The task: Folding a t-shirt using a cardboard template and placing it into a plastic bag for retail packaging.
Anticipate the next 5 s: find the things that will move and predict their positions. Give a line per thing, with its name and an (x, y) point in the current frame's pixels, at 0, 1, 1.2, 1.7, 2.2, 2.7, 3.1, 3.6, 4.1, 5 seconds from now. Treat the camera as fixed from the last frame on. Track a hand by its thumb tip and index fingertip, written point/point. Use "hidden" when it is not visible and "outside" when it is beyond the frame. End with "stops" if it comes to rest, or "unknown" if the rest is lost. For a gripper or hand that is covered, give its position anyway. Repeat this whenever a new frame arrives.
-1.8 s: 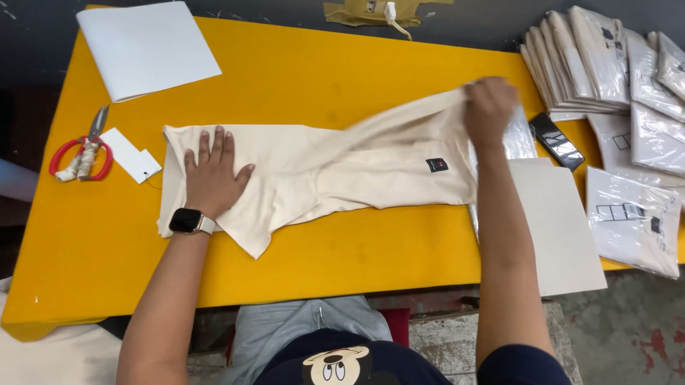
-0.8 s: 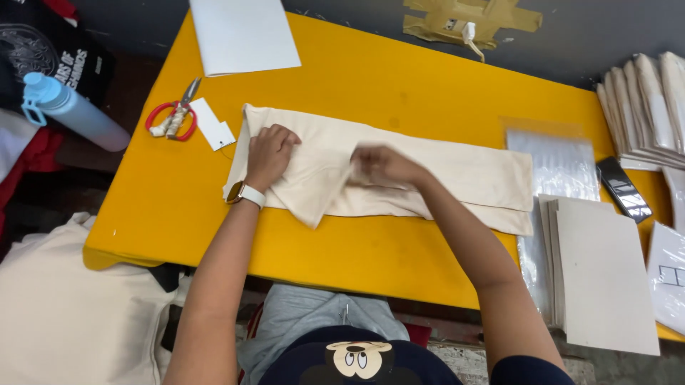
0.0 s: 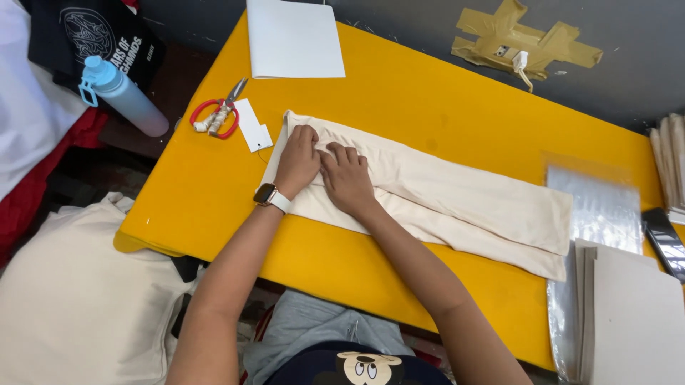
cream t-shirt with hang tags: (412, 198) (412, 191) (414, 195) (413, 191) (416, 194) (407, 195) (401, 191) (393, 189) (387, 189) (360, 185)
left hand: (310, 151)/(315, 141) (285, 95)/(282, 98) (302, 131)/(310, 112) (258, 200)/(235, 170) (338, 164)/(330, 138) (331, 169)/(324, 143) (415, 240)/(409, 240) (421, 259)/(430, 235) (350, 180)/(336, 151) (314, 168)/(320, 153)
right hand: (324, 170)/(319, 155) (307, 174)/(300, 156) (305, 178)/(297, 160) (309, 179)/(299, 161) (320, 176)/(316, 170) (541, 234)/(546, 213) (539, 270)/(534, 268) (551, 242)/(553, 224) (483, 167)/(492, 142) (451, 217)/(456, 219)

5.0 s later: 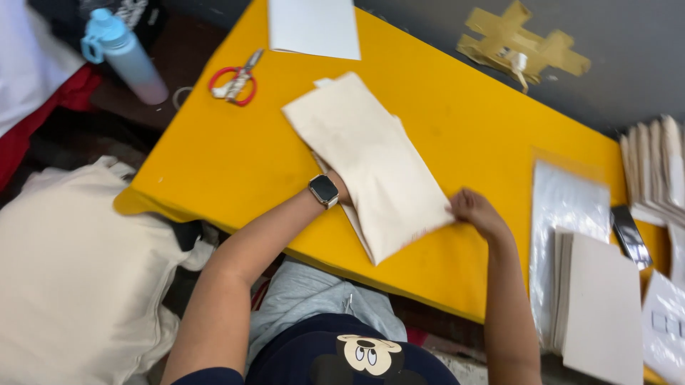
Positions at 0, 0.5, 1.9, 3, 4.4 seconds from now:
cream t-shirt with hang tags: (369, 166) (429, 218) (426, 212) stops
left hand: (331, 143)/(336, 131) (411, 160)/(389, 172) (402, 144)/(417, 139) (401, 152)/(413, 143) (407, 156)/(402, 158)
right hand: (449, 203)/(454, 204) (473, 188)/(473, 188) (483, 175)/(480, 164) (473, 173)/(473, 156) (476, 184)/(479, 186)

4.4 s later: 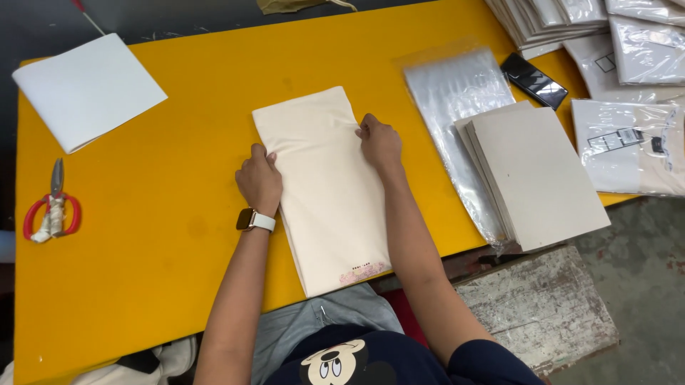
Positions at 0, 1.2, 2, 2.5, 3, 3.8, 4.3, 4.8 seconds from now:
cream t-shirt with hang tags: (324, 190) (346, 175) (349, 171) (334, 165) (332, 165) (337, 162) (337, 166) (338, 171)
left hand: (268, 154)/(267, 158) (336, 236)/(330, 226) (347, 198)/(349, 200) (333, 209)/(339, 215) (389, 202)/(394, 186) (393, 181)/(389, 172) (318, 235)/(311, 231) (309, 250)/(316, 244)
right hand: (358, 130)/(363, 129) (429, 215)/(431, 209) (368, 234)/(364, 215) (345, 195)/(353, 177) (391, 179)/(389, 178) (408, 201)/(406, 206) (333, 235)/(325, 225) (345, 253)/(332, 244)

